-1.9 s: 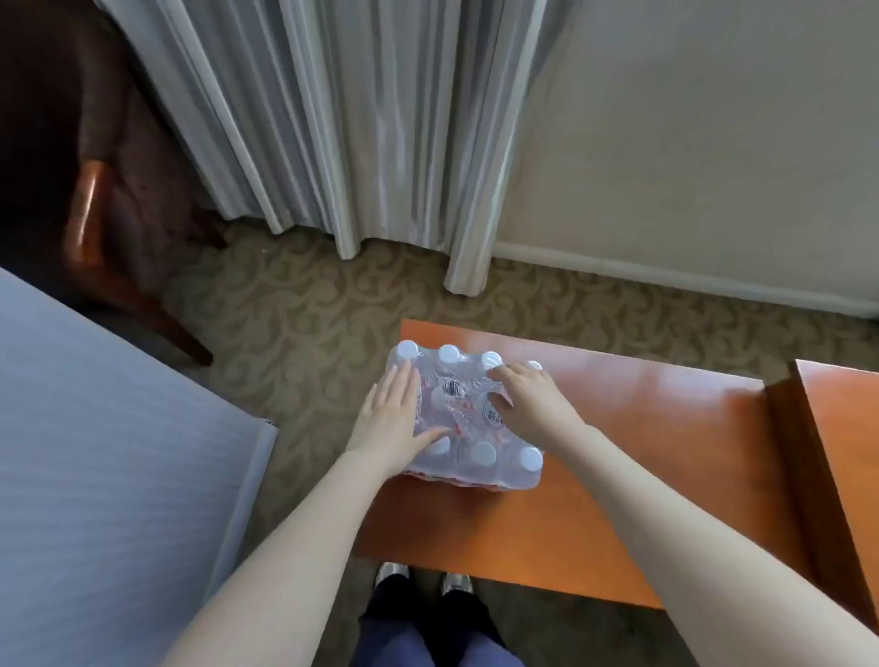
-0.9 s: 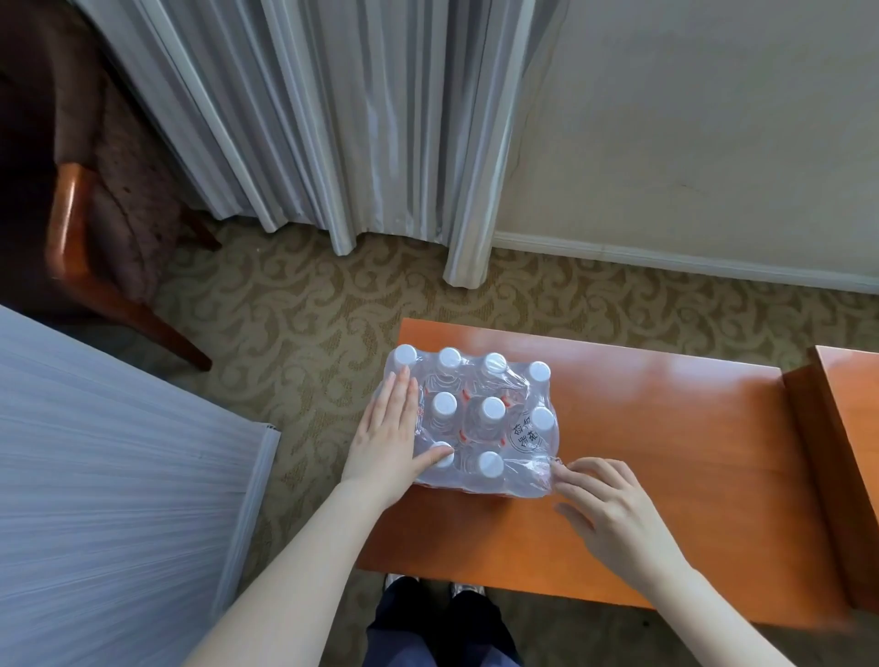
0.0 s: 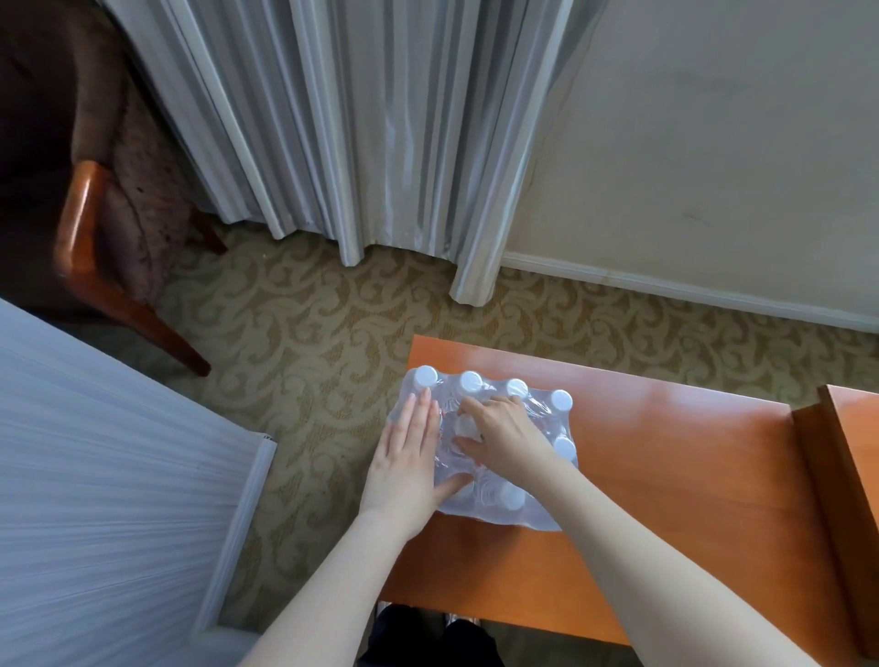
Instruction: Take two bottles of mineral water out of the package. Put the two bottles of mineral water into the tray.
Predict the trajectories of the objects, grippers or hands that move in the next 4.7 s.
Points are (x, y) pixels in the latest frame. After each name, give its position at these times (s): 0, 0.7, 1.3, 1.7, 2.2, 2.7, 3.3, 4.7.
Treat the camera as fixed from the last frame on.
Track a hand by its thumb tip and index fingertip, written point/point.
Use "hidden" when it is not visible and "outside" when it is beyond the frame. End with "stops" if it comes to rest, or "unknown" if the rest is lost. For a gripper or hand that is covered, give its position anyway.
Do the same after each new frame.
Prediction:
clear water bottle with white cap: (464, 435) (544, 409) (500, 398) (457, 382) (450, 374) (461, 348) (705, 344) hidden
clear water bottle with white cap: (515, 449) (515, 449) (515, 449) (505, 443) (506, 441) (641, 385) outside hidden
left hand: (470, 471)/(428, 396) (540, 440)/(504, 327) (553, 350)/(539, 337) (502, 334)/(493, 327) (490, 326)/(483, 321) (511, 276)/(502, 282) outside/(770, 240) unknown
right hand: (454, 429)/(463, 407) (540, 363)/(566, 351) (596, 309)/(595, 291) (500, 479)/(532, 455) (489, 446)/(522, 437) (640, 312)/(652, 300) outside unknown

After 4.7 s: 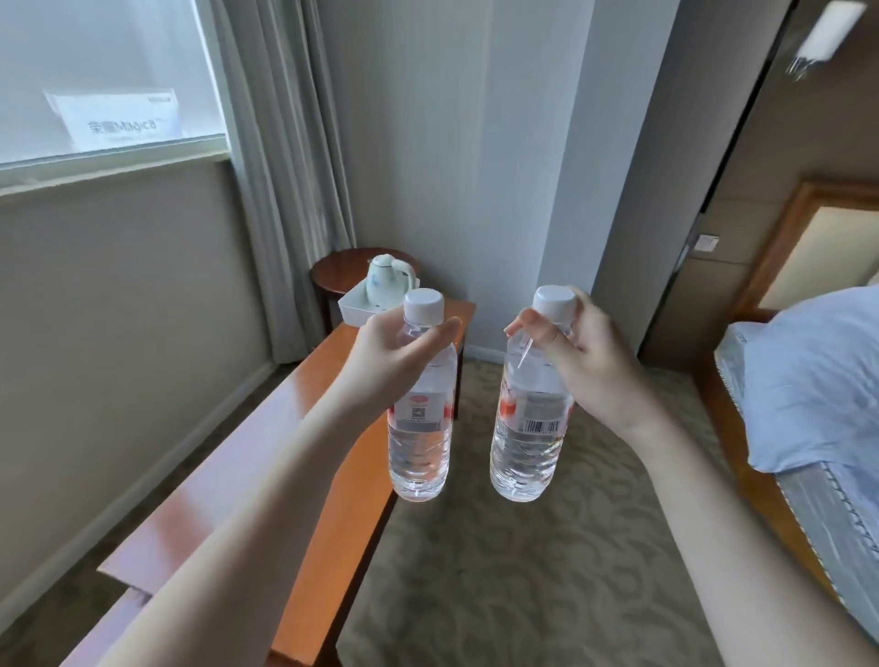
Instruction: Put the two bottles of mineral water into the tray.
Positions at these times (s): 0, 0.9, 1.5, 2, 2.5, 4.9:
clear water bottle with white cap: (420, 403) (494, 241) (471, 222) (443, 244) (435, 270) (422, 274)
clear water bottle with white cap: (533, 402) (543, 235) (507, 205) (462, 221) (442, 252) (427, 259)
left hand: (453, 318)/(447, 333) (509, 207)/(505, 217) (476, 202)/(473, 208) (443, 233)/(440, 236) (436, 263)/(429, 267) (417, 266)/(409, 274)
right hand: (521, 307)/(521, 312) (540, 196)/(540, 208) (499, 190)/(497, 196) (454, 218)/(450, 223) (438, 254)/(430, 257) (425, 260)/(424, 255)

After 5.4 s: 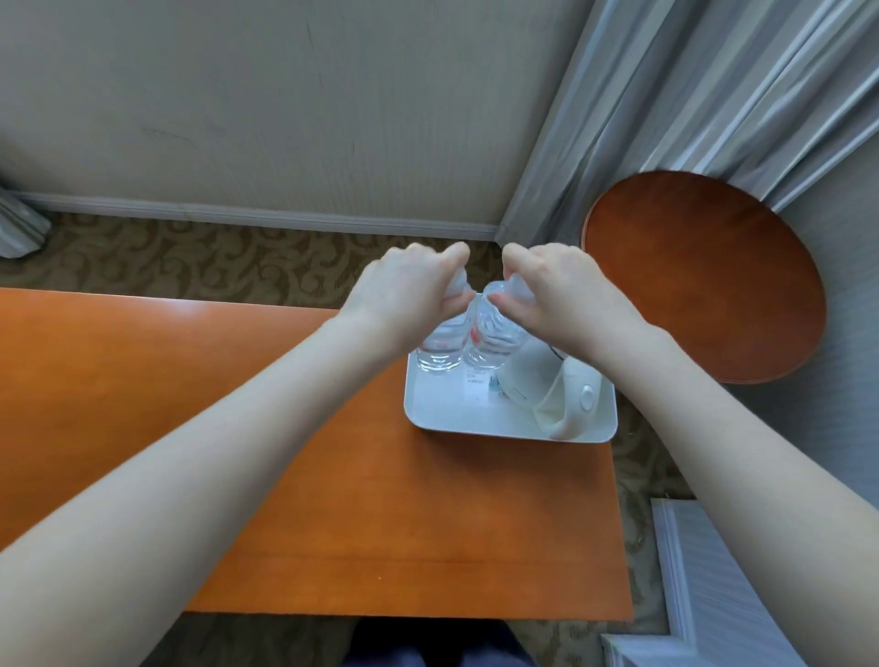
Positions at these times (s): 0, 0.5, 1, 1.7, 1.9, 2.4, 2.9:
clear water bottle with white cap: (445, 325) (445, 306) (442, 305) (438, 305) (440, 305) (446, 317) (450, 314)
clear water bottle with white cap: (496, 326) (486, 306) stops
left hand: (474, 286)/(447, 266) (469, 266)/(452, 254) (467, 272)/(444, 257) (440, 274)/(452, 260) (445, 276)/(448, 259) (464, 268)/(442, 263) (465, 266)/(440, 261)
right hand: (488, 290)/(510, 277) (479, 268)/(500, 262) (466, 279)/(491, 266) (494, 281)/(486, 266) (491, 284)/(492, 267) (484, 270)/(501, 259) (483, 271)/(503, 262)

